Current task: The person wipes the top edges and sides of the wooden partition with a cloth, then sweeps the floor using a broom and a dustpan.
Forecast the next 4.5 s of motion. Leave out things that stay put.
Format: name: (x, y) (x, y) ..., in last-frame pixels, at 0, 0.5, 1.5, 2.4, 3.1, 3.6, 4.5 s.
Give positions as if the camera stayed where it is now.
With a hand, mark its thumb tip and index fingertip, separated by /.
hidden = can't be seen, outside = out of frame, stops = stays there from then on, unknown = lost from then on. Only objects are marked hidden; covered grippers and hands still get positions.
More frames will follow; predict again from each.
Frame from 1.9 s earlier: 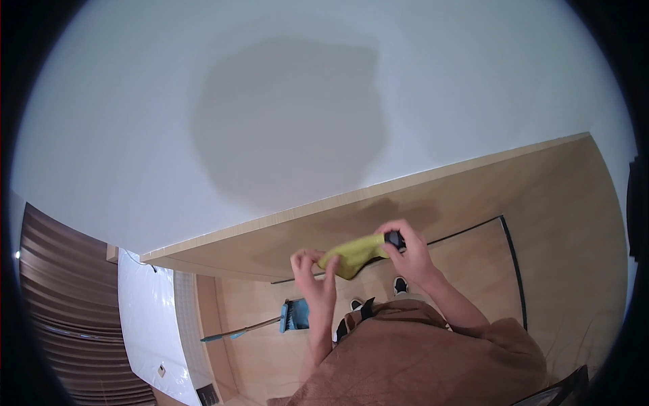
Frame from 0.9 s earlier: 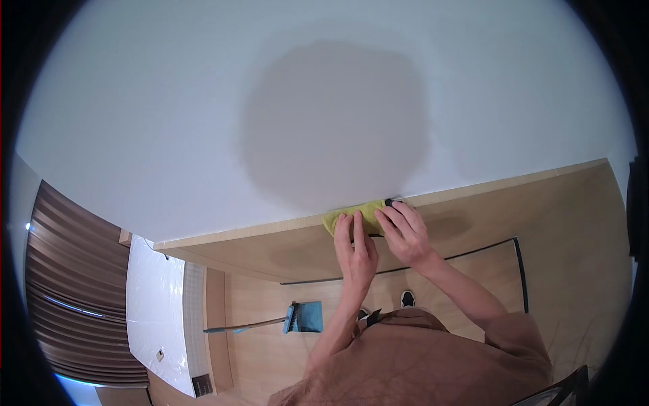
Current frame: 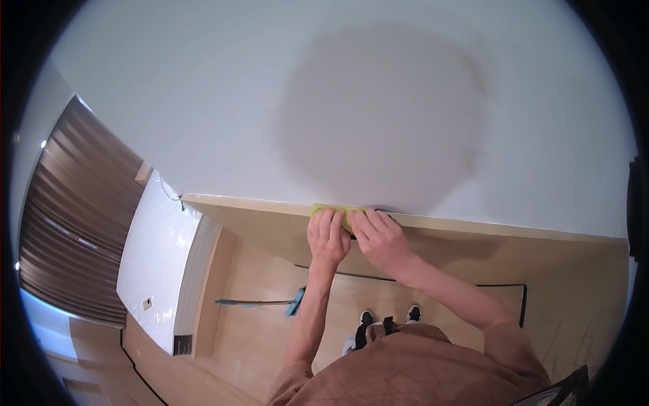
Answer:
yellow-green cloth: (345, 213) (285, 206) (462, 224) (274, 204) (194, 193) (192, 195) (189, 179)
left hand: (338, 225)/(341, 211) (292, 215)/(281, 203) (471, 247)/(474, 226) (284, 220)/(273, 200) (197, 202)/(194, 191) (188, 200)/(190, 192) (197, 177)/(194, 172)
right hand: (364, 232)/(360, 215) (300, 222)/(298, 214) (490, 237)/(487, 226) (287, 215)/(281, 205) (199, 202)/(194, 193) (192, 207)/(190, 197) (182, 192)/(184, 180)

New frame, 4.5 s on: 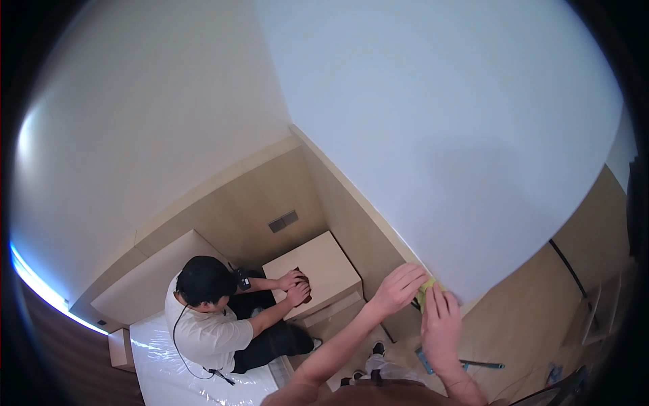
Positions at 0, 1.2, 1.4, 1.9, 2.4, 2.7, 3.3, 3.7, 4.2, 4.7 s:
yellow-green cloth: (426, 289) (317, 152) (310, 138) (297, 132) (339, 167) (401, 240) (392, 344) (352, 302) (348, 263) (351, 277)
left hand: (417, 286)/(424, 276) (314, 155)/(317, 150) (307, 141)/(309, 137) (299, 132)/(298, 129) (336, 170)/(336, 165) (395, 238)/(398, 233) (382, 332)/(389, 331) (329, 294)/(333, 292) (346, 279)/(344, 277) (406, 379)/(405, 378)
right hand: (432, 311)/(434, 291) (323, 167)/(323, 153) (312, 149)/(312, 140) (301, 141)/(301, 137) (342, 186)/(341, 172) (405, 265)/(406, 246) (398, 361)/(401, 352) (368, 364)/(380, 354) outside (467, 392)/(475, 395)

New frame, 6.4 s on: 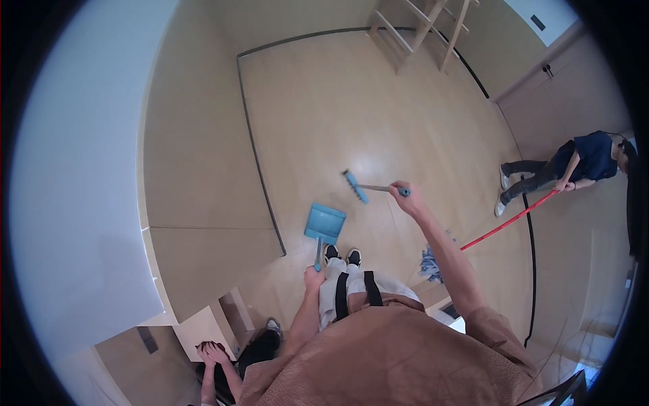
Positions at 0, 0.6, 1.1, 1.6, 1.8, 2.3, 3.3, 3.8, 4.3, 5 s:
blue broom: (369, 187) (416, 239) (447, 263) (389, 232) (381, 208) (445, 238) (377, 183) (450, 250) (426, 243) (354, 156)
blue long-handled dustpan: (324, 224) (331, 228) (327, 243) (326, 252) (326, 253) (326, 256) (330, 253) (323, 258) (331, 240) (294, 192)
left hand: (324, 268)/(319, 272) (318, 271)/(319, 278) (323, 291)/(324, 298) (333, 303)/(338, 309) (334, 305)/(340, 312) (321, 297)/(325, 304) (321, 299)/(321, 307) (326, 289)/(329, 296) (314, 291)/(319, 296) (290, 233)/(294, 241)
right hand: (391, 188)/(393, 189) (420, 264)/(420, 263) (445, 304)/(443, 307) (368, 243)/(368, 242) (370, 225)/(371, 226) (465, 274)/(463, 277) (398, 218)/(399, 221) (446, 284)/(444, 286) (394, 254)/(395, 253) (361, 176)/(361, 176)

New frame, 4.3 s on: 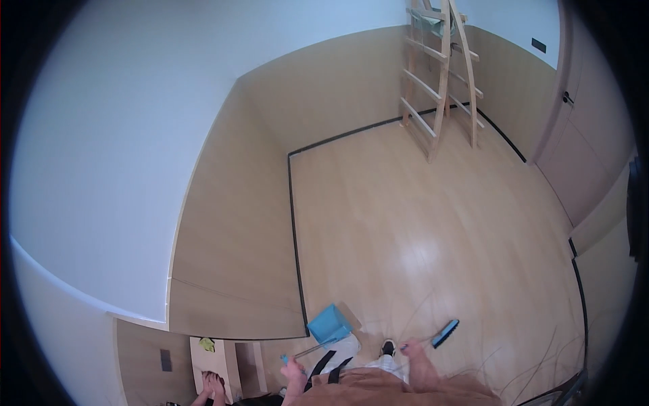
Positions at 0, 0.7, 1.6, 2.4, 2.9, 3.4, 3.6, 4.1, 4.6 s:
blue broom: (433, 338) (363, 254) (424, 302) (343, 184) (388, 207) (373, 217) (349, 191) (313, 149) (319, 154)
blue long-handled dustpan: (330, 326) (299, 275) (309, 211) (290, 184) (288, 159) (283, 121) (288, 112) (279, 117) (277, 119)
left hand: (290, 360)/(293, 365) (281, 312)/(284, 318) (279, 244)/(278, 248) (268, 218)/(268, 221) (271, 174)/(270, 178) (263, 145)/(260, 149) (261, 138)/(257, 142) (251, 137)/(249, 140) (253, 137)/(250, 140)
right hand: (397, 347)/(399, 346) (368, 273)/(368, 273) (393, 290)/(393, 291) (351, 203)/(347, 206) (387, 222)/(383, 222) (359, 207)/(358, 205) (333, 187)/(333, 185) (297, 157)/(297, 155) (317, 169)/(319, 167)

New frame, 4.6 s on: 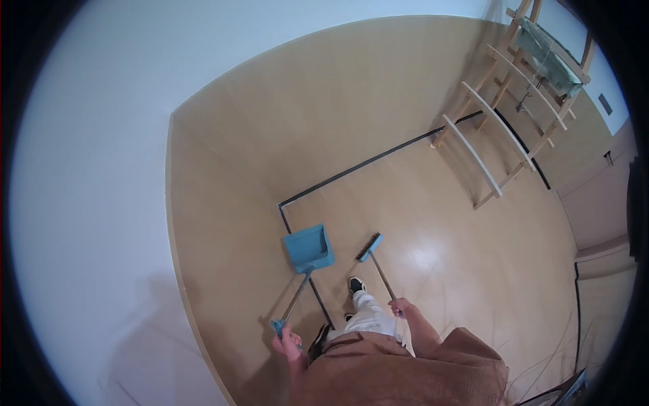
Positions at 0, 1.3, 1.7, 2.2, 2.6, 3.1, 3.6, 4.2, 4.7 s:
blue broom: (379, 269) (382, 278) (426, 277) (491, 277) (465, 271) (371, 291) (348, 313) (331, 297) (326, 257)
blue long-handled dustpan: (308, 250) (329, 311) (344, 320) (368, 333) (378, 349) (358, 372) (342, 370) (330, 389) (326, 374)
left hand: (286, 324)/(287, 337) (318, 377)/(319, 385) (344, 381)/(347, 388) (378, 392)/(384, 394) (386, 393)/(390, 397) (374, 400)/(381, 403) (378, 396)/(386, 398) (374, 392)/(383, 388) (370, 399)/(378, 394)
right hand: (388, 303)/(392, 304) (377, 298)/(378, 299) (434, 305)/(435, 310) (488, 295)/(488, 299) (449, 286)/(451, 288) (395, 295)/(399, 297) (370, 303)/(376, 303) (347, 271)/(350, 270) (352, 237)/(353, 238)

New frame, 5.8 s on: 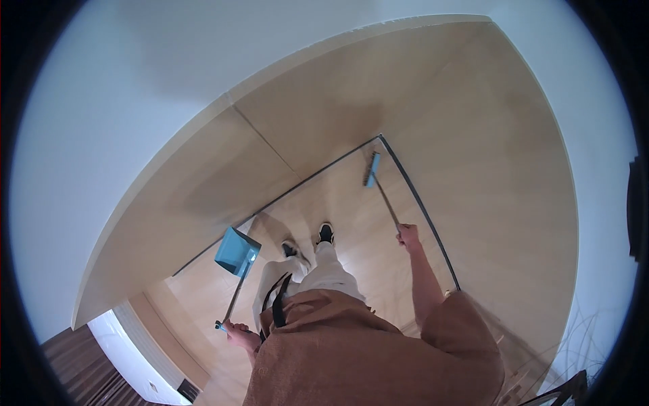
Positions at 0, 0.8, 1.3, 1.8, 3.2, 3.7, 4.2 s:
blue broom: (384, 196) (337, 245) (423, 204) (447, 306) (462, 340) (461, 355) (462, 329)
blue long-handled dustpan: (237, 253) (261, 277) (283, 288) (373, 300) (427, 323) (444, 303) (429, 311)
left hand: (226, 319)/(234, 327) (248, 337)/(255, 338) (259, 342)/(268, 344) (300, 381)/(305, 383) (366, 380)/(364, 384) (373, 378)/(366, 384) (370, 374)/(365, 381)
right hand: (397, 224)/(398, 231) (364, 261)/(367, 268) (426, 240)/(427, 247) (449, 333)/(445, 336) (453, 374)/(451, 377) (455, 376)/(455, 380) (447, 345)/(444, 343)

